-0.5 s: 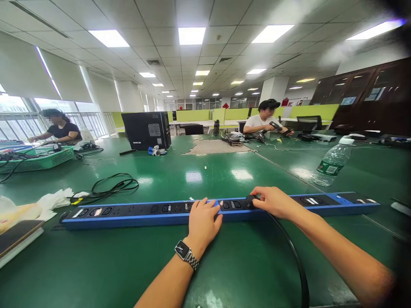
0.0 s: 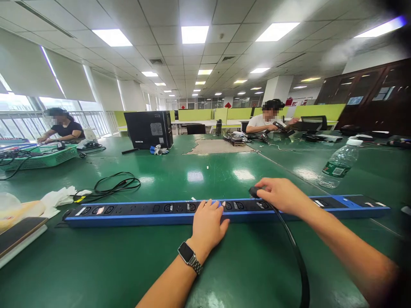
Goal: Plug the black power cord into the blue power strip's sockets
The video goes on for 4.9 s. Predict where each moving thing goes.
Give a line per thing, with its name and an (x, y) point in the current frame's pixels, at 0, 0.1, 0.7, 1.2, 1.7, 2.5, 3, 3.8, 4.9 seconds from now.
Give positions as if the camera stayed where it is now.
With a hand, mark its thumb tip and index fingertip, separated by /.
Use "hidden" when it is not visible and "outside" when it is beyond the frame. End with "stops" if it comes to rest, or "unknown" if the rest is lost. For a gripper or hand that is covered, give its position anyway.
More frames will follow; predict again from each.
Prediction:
black power cord with plug: (288, 234) (285, 234) (244, 243) (176, 257) (169, 257) (166, 258) (166, 258) (178, 256) (215, 255)
left hand: (227, 219)/(224, 206) (230, 219)/(222, 196) (214, 206)/(216, 199) (179, 203)/(178, 197) (180, 204)/(179, 198) (182, 205)/(181, 198) (181, 205)/(178, 199) (198, 200)/(194, 194) (215, 204)/(215, 198)
right hand: (255, 191)/(254, 192) (250, 192)/(247, 192) (220, 206)/(215, 204) (218, 210)/(212, 205) stops

